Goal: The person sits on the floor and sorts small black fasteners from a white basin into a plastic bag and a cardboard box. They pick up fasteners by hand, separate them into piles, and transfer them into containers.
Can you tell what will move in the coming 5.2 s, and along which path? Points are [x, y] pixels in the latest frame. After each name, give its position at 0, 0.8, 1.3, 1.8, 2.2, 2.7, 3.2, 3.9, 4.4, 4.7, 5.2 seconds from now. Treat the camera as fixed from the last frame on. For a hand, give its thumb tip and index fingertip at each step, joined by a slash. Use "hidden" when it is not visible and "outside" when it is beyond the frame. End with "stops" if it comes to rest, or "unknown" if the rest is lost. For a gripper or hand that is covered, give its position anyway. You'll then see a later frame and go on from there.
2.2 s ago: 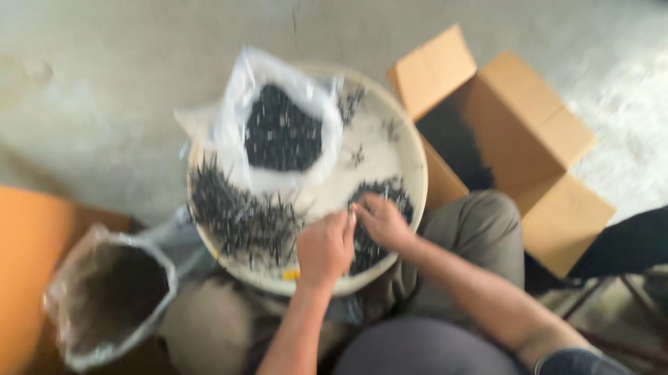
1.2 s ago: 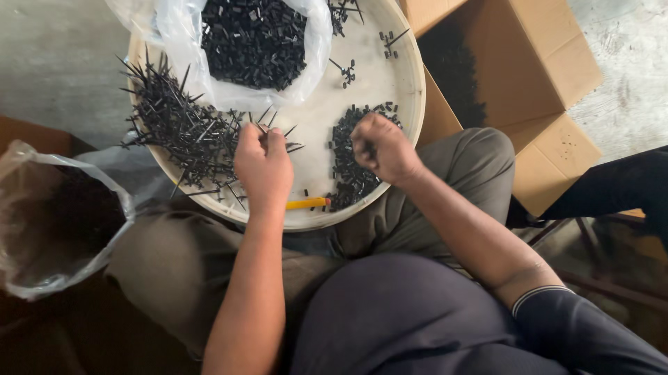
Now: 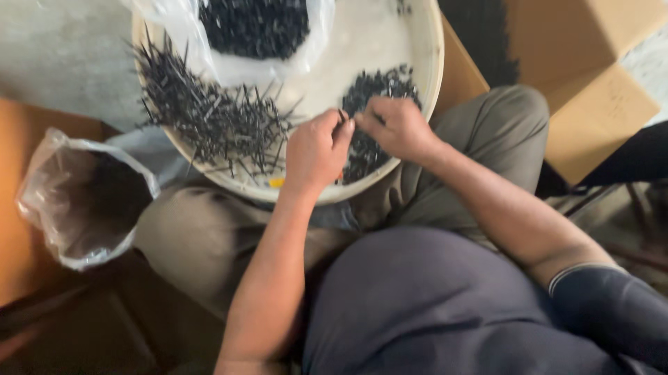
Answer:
black plastic sprue with fasteners: [347, 117] [335, 131] [326, 121] [338, 119] [356, 118] [337, 127] hidden hidden hidden hidden hidden
black plastic sprue with fasteners: [403, 6] [403, 6] [403, 6] [403, 6] [403, 6] [403, 6] [403, 6] [393, 18] [337, 127] [336, 125] [358, 118]
left hand: [353, 126]/[344, 131] [333, 114]/[323, 132] [334, 110]/[321, 131] [342, 111]/[328, 133] [355, 120]/[341, 134] [339, 115]/[328, 130] [260, 118]/[239, 114] [321, 128]/[304, 116] [345, 132]/[338, 122] [338, 116]/[335, 118] [356, 128]/[350, 124]
right hand: [360, 122]/[372, 126] [349, 139]/[360, 136] [371, 116]/[362, 120] [359, 124]/[359, 127] [368, 95]/[370, 114] [347, 140]/[354, 140] [389, 93]/[385, 98] outside [342, 118]/[356, 113] [372, 86]/[368, 99] [366, 93]/[375, 111]

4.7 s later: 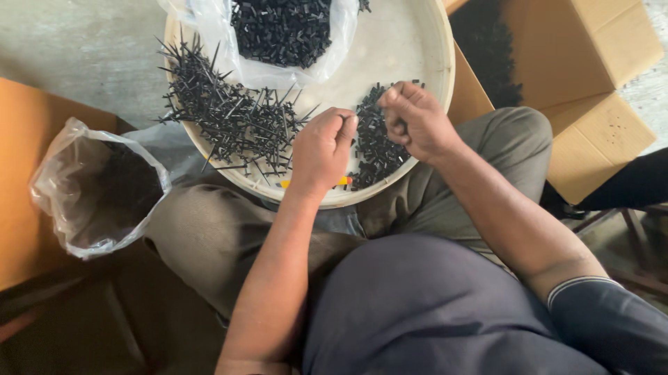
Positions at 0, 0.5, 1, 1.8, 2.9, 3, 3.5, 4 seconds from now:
black plastic sprue with fasteners: [350, 125] [372, 120] [363, 124] [363, 127] [370, 122] [367, 120] [349, 128] [273, 102]
left hand: [354, 116]/[350, 118] [371, 128]/[365, 124] [362, 123]/[357, 122] [359, 120]/[348, 130] [370, 126]/[359, 127] [367, 124]/[357, 123] [351, 114]/[340, 128] [271, 101]/[269, 100]
right hand: [387, 89]/[381, 101] [379, 96]/[387, 114] [365, 118]/[369, 131] [364, 133]/[376, 129] [367, 107]/[374, 120] [374, 102]/[378, 119] [359, 133]/[369, 133] [433, 80]/[430, 71]

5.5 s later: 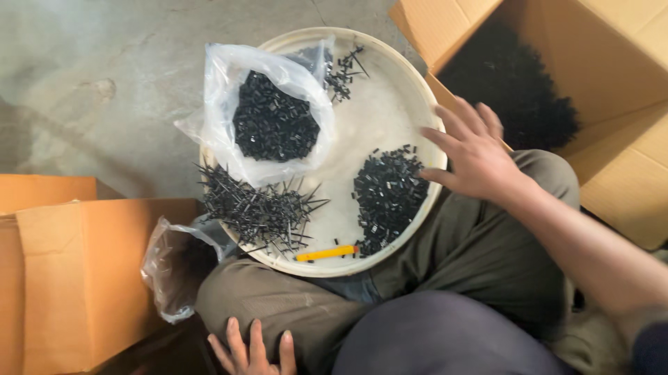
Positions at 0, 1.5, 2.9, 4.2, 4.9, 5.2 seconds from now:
black plastic sprue with fasteners: hidden hidden [340, 197] [331, 213] [338, 210] [342, 213]
left hand: [288, 331]/[257, 320] [303, 211]/[289, 191] [340, 204]/[332, 195] [322, 193]/[324, 212] [332, 195]/[326, 211] [337, 197]/[332, 212]
right hand: [423, 174]/[422, 129] [387, 127]/[385, 121] [351, 190]/[355, 186] [348, 208]/[356, 204] [345, 212]/[344, 203] [347, 207]/[353, 210]

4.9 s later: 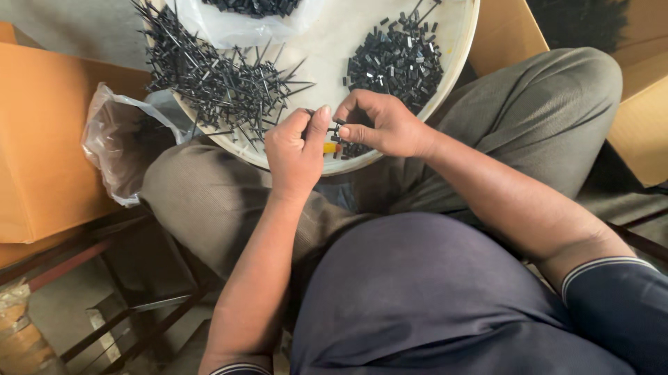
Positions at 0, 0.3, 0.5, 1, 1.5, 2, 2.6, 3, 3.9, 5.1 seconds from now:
black plastic sprue with fasteners: [334, 131] [339, 136] [346, 125] [335, 123] [294, 130] hidden hidden hidden hidden hidden
black plastic sprue with fasteners: [427, 9] [427, 9] [427, 9] [427, 9] [427, 9] [427, 9] [361, 131] [363, 135] [358, 123] [365, 120]
left hand: [330, 110]/[319, 130] [336, 115]/[327, 133] [351, 124]/[336, 134] [336, 115]/[321, 131] [280, 106]/[289, 116] [293, 106]/[292, 126] [364, 133]/[359, 124] [360, 133]/[357, 135] [354, 119]/[349, 116] [366, 128]/[352, 137]
right hand: [343, 135]/[343, 123] [346, 128]/[353, 133] [346, 109]/[354, 126] [344, 118]/[348, 134] [376, 95]/[381, 96] [459, 4]/outside [376, 124]/[382, 126] [381, 135]/[383, 129] [375, 115]/[381, 129] [377, 101]/[387, 117]

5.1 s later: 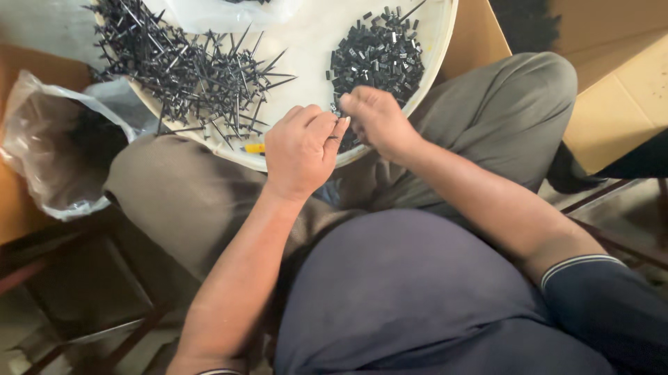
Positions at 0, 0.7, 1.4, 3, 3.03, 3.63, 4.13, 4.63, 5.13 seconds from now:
black plastic sprue with fasteners: [340, 112] [312, 128] hidden hidden hidden hidden hidden hidden hidden
black plastic sprue with fasteners: hidden hidden hidden [351, 101] [347, 107] [326, 106] [355, 112] [343, 93] [323, 103]
left hand: [342, 120]/[328, 129] [307, 101]/[300, 122] [231, 75]/[189, 64] [344, 116]/[345, 115] [343, 115]/[344, 113] [330, 100]/[325, 98] [347, 105]/[340, 102] [341, 92]/[337, 92] [319, 79]/[319, 96]
right hand: [345, 95]/[354, 112] [334, 141]/[343, 136] [446, 7]/[458, 5] [349, 112]/[341, 98] [349, 106]/[344, 97] [330, 96]/[335, 111] [361, 88]/[357, 93] [350, 111]/[357, 116] [382, 81]/[381, 97]

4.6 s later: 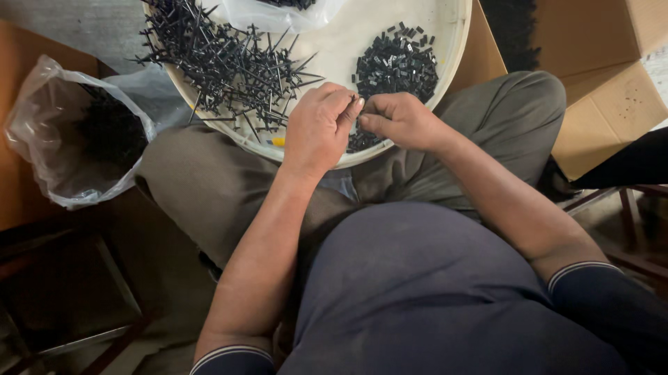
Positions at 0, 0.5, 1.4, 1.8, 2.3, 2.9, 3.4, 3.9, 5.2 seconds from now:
black plastic sprue with fasteners: [357, 104] [339, 112] [347, 106] [344, 113] [249, 89] hidden hidden hidden hidden
black plastic sprue with fasteners: outside outside outside outside outside outside [385, 92] [356, 110] [339, 118]
left hand: [359, 102]/[354, 103] [337, 90]/[335, 106] [354, 96]/[337, 113] [340, 91]/[328, 107] [266, 78]/[256, 80] [320, 95]/[303, 82] [338, 97]/[336, 96] [357, 110]/[352, 114] [336, 98]/[325, 115]
right hand: [360, 122]/[365, 127] [392, 96]/[389, 111] [375, 89]/[372, 101] [350, 117]/[359, 115] [441, 45]/[439, 40] outside [390, 94]/[390, 85] [370, 118]/[367, 109] [382, 96]/[376, 98]

